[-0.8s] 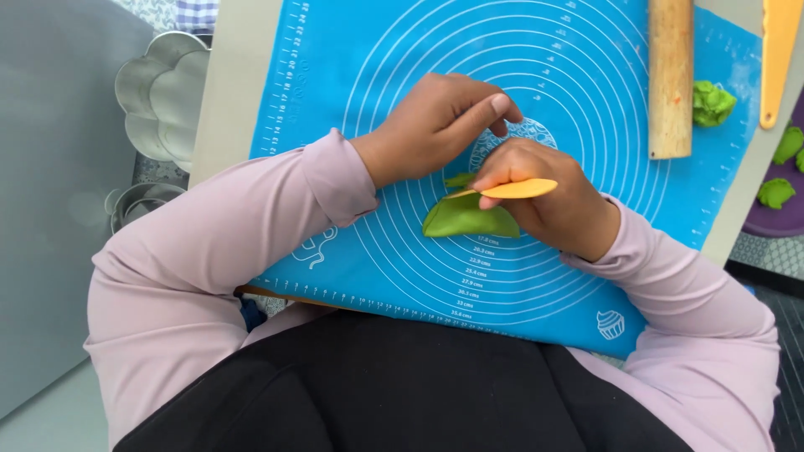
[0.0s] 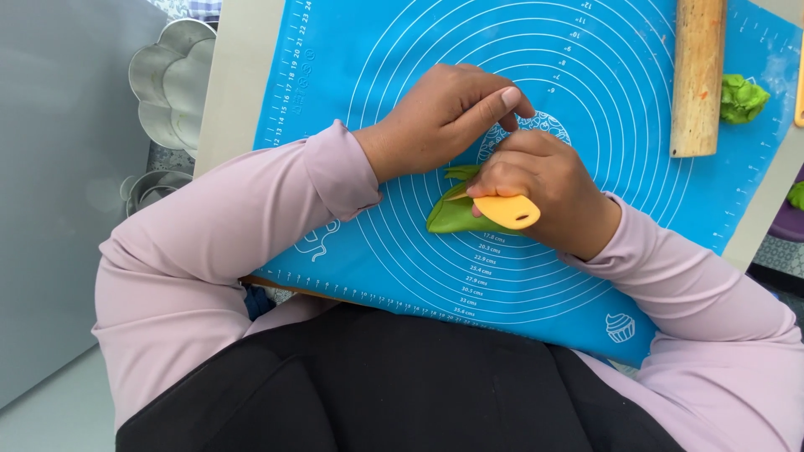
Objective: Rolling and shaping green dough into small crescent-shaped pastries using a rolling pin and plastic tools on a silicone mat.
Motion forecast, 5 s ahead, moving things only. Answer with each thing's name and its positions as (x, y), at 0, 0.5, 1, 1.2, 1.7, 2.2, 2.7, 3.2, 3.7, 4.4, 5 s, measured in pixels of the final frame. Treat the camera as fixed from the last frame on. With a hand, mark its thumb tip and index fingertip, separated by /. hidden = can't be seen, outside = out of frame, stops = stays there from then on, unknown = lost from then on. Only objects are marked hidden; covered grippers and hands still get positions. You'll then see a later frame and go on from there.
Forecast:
small yellow plastic scraper: (495, 207) (497, 214) (480, 220) (480, 220) (477, 220) (478, 227) (476, 214) (552, 82) (576, 114) stops
green dough trimmings: (460, 175) (460, 175) (460, 175) (460, 175) (460, 175) (423, 204) (427, 211) (427, 192) (391, 227) hidden hidden
left hand: (516, 95)/(531, 118) (511, 99)/(530, 119) (514, 103)/(530, 120) (513, 104)/(531, 120) (516, 103)/(533, 121) (515, 105)/(531, 121) (518, 107)/(534, 120) (475, 48)/outside (447, 32)/outside (510, 111)/(523, 67) (499, 129)/(516, 66)
right hand: (463, 208)/(480, 190) (473, 228)/(485, 195) (462, 252)/(465, 201) (465, 244)/(487, 209) (469, 248)/(464, 221) (467, 253)/(490, 254) (464, 239)/(506, 247) (517, 90)/(540, 32) (403, 222)/(389, 206) outside (797, 78)/(793, 46)

